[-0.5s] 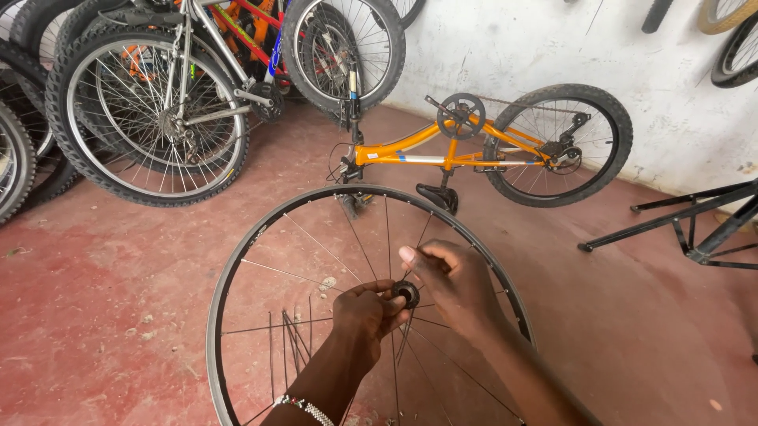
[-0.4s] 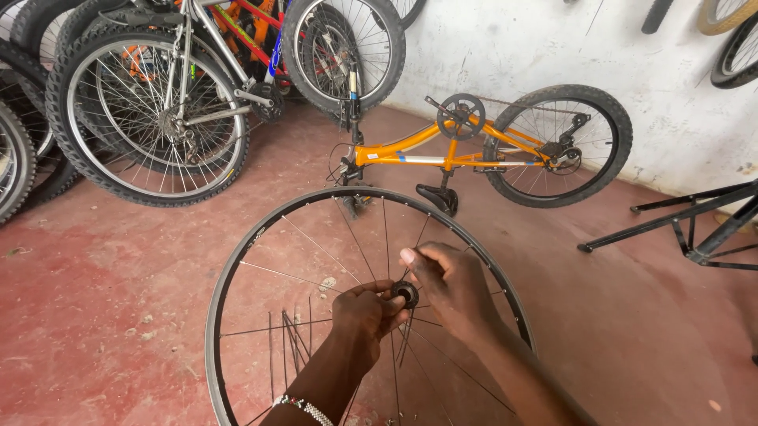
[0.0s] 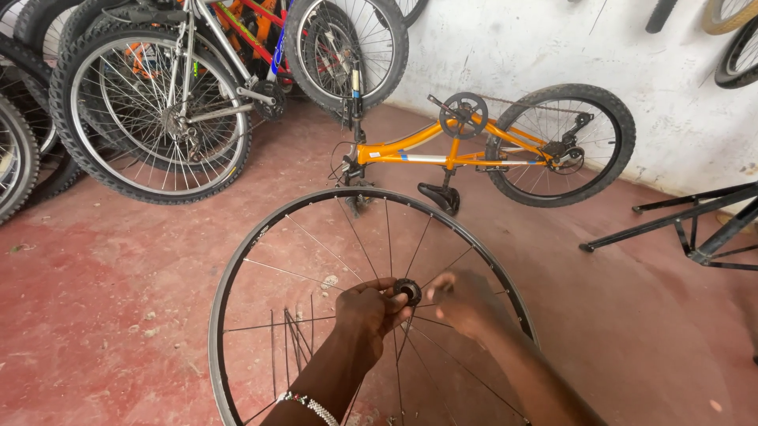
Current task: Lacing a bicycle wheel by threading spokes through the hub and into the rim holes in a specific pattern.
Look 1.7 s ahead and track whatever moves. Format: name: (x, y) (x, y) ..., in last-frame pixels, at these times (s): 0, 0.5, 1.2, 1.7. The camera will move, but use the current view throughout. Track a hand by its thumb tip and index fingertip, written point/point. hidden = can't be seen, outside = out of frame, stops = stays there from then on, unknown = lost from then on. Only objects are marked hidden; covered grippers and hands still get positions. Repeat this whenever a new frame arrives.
partly laced bicycle wheel: (386, 315) (390, 306) (397, 319) (411, 351)
left hand: (394, 297)/(394, 284) (388, 291)/(385, 275) (384, 287)/(387, 307) (405, 325)/(403, 345)
right hand: (432, 292)/(431, 298) (506, 312)/(513, 330) (528, 287)/(542, 326) (537, 267)/(560, 302)

